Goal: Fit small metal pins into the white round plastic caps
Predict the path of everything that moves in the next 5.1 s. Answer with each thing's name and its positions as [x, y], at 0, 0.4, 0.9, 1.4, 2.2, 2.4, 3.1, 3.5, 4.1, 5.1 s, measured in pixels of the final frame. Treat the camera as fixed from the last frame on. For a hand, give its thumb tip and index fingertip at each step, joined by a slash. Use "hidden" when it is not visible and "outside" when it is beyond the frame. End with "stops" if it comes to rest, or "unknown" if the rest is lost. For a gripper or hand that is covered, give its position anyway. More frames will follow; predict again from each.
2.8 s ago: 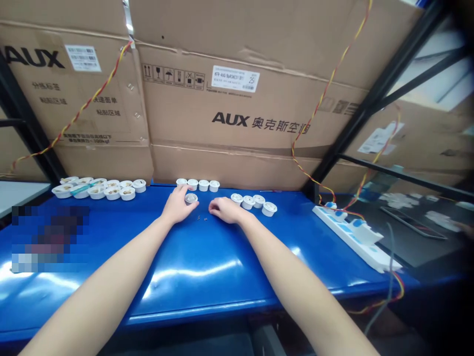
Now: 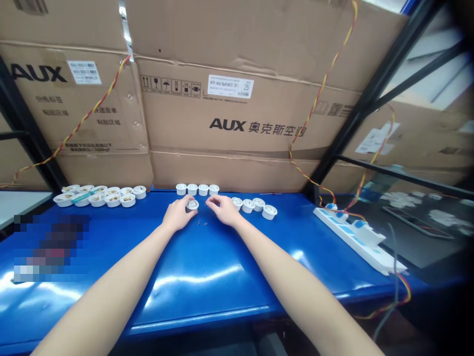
white round plastic cap: [193, 205] [199, 204] [199, 204] [199, 205] [205, 204] [215, 204] hidden hidden [237, 204] [237, 204]
white round plastic cap: [214, 190] [214, 190] [214, 190] [214, 190] [214, 190] [214, 190] [214, 190] [215, 193] [194, 205] hidden
left hand: [196, 210]/[195, 201] [200, 210]/[202, 199] [202, 209]/[203, 200] [203, 210]/[204, 201] [203, 212]/[206, 198] [203, 211]/[204, 199] [189, 208]/[193, 210] [191, 208]/[193, 207] [195, 211]/[196, 197] [202, 210]/[201, 211]
right hand: [208, 202]/[206, 205] [205, 201]/[203, 203] [204, 203]/[206, 201] [203, 204]/[206, 202] [202, 210]/[202, 198] [211, 207]/[212, 200] [209, 205]/[212, 189] [209, 204]/[214, 194] [207, 223]/[203, 223] [203, 210]/[202, 212]

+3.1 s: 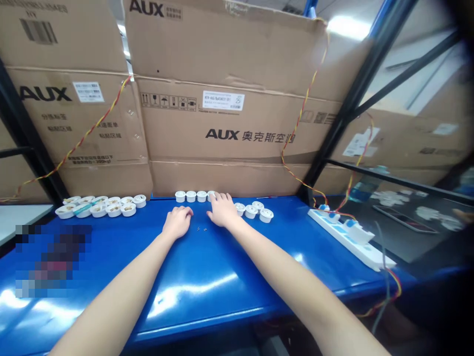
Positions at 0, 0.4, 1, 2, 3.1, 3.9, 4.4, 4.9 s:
white round plastic cap: [211, 195] [213, 199] [194, 211] hidden [198, 212] [203, 214] [214, 208] [229, 206]
white round plastic cap: [240, 209] [240, 209] [240, 209] [240, 209] [240, 209] [240, 209] [240, 209] [255, 210]
white round plastic cap: [251, 212] [251, 212] [251, 212] [251, 212] [251, 212] [251, 212] [251, 212] [267, 215]
white round plastic cap: [266, 215] [266, 215] [266, 215] [266, 215] [266, 215] [266, 215] [266, 215] [280, 220]
left hand: [189, 214]/[192, 216] [190, 214]/[193, 213] [194, 217]/[195, 203] [201, 215]/[200, 217] [197, 217]/[201, 207] [202, 219]/[203, 209] [202, 217]/[203, 209] [201, 218]/[201, 216]
right hand: [208, 211]/[210, 194] [208, 210]/[212, 199] [207, 228]/[203, 228] [202, 215]/[202, 217] [202, 212]/[202, 213] [198, 218]/[204, 209] [210, 211]/[213, 200] [227, 205]/[231, 202]

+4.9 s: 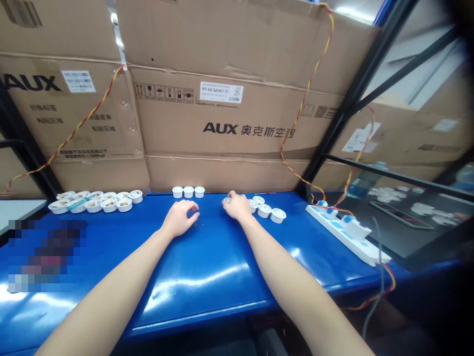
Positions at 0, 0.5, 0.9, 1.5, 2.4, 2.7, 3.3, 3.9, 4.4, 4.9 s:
white round plastic cap: [199, 192] [199, 192] [199, 192] [198, 194] [190, 207] [190, 207] hidden hidden [189, 207] [194, 206]
left hand: [198, 213]/[198, 211] [196, 213]/[197, 212] [194, 211]/[195, 212] [185, 210]/[189, 208] [190, 214]/[192, 199] [191, 212]/[194, 201] [197, 213]/[200, 211] [198, 208]/[197, 211] [193, 212]/[191, 198] [194, 212]/[197, 202]
right hand: [224, 201]/[228, 198] [205, 206]/[204, 202] [213, 199]/[215, 193] [201, 201]/[199, 192] [203, 222]/[202, 225] [203, 221]/[201, 223] [200, 210]/[199, 214] [197, 209]/[198, 210] [204, 204]/[204, 207] [201, 205]/[202, 207]

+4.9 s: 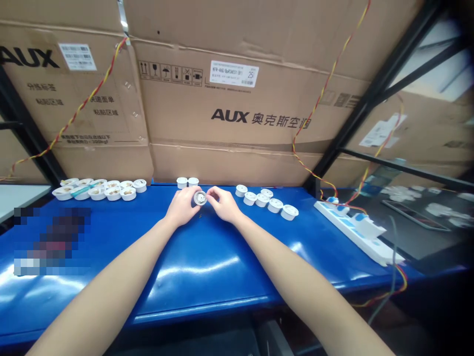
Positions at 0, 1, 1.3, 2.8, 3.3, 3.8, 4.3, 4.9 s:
white round plastic cap: [200, 198] [201, 198] [201, 199] [208, 198] [218, 198] [217, 197] [219, 196] [224, 195]
left hand: [200, 204]/[203, 193] [200, 205]/[204, 195] [201, 205]/[204, 195] [205, 206]/[204, 189] [201, 207]/[201, 190] [199, 204]/[196, 189] [198, 203]/[195, 193] [198, 191]/[196, 177]
right hand: [207, 197]/[207, 199] [205, 199]/[204, 200] [206, 200]/[203, 200] [206, 201]/[208, 194] [215, 199]/[218, 194] [213, 199]/[214, 196] [218, 198]/[217, 195] [220, 191]/[217, 186]

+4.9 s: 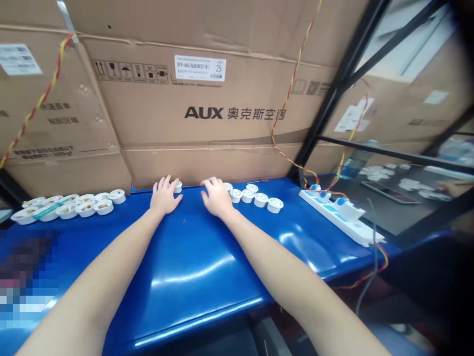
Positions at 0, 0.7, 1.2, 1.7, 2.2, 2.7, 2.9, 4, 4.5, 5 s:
white round plastic cap: [178, 186] [176, 199] [174, 201] [173, 201] [173, 202] [172, 202] [174, 201] [182, 204] [183, 206] [189, 200]
left hand: [182, 194]/[178, 180] [177, 208]/[181, 196] [178, 205]/[181, 196] [187, 210]/[191, 209] [185, 202]/[184, 205] [181, 205]/[176, 192] [178, 204]/[173, 192] [185, 211]/[185, 199] [186, 213]/[187, 201] [182, 207]/[182, 193]
right hand: [203, 193]/[200, 188] [186, 221]/[183, 222] [188, 223]/[187, 226] [188, 208]/[187, 211] [185, 202]/[185, 205] [187, 200]/[188, 205] [188, 200]/[189, 205] [186, 200]/[187, 203] [184, 204]/[189, 196] [183, 206]/[184, 196]

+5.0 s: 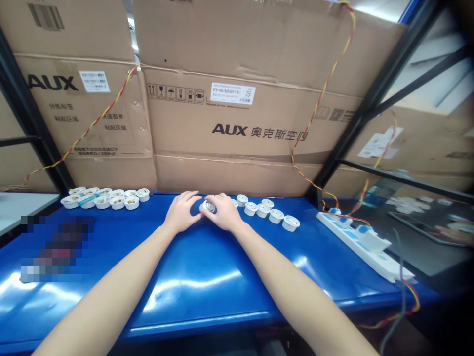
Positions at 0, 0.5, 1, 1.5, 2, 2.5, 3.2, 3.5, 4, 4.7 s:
white round plastic cap: [210, 207] [218, 206] [226, 204] [226, 204] [226, 204] [226, 204] [226, 204] [226, 204] [226, 204] hidden
white round plastic cap: hidden [187, 207] [188, 209] [187, 208] [186, 206] [200, 215] stops
left hand: [201, 212]/[202, 200] [189, 211]/[193, 202] [193, 213]/[195, 202] [204, 212]/[203, 213] [194, 212]/[189, 197] [200, 221]/[206, 210] [203, 224]/[209, 211] stops
right hand: [203, 211]/[204, 202] [213, 212]/[209, 207] [205, 220]/[204, 223] [204, 211]/[204, 217] [206, 210]/[205, 213] [205, 212]/[205, 214] [206, 212]/[206, 213] [206, 212]/[205, 214] [206, 213]/[205, 214] [207, 215]/[202, 216]

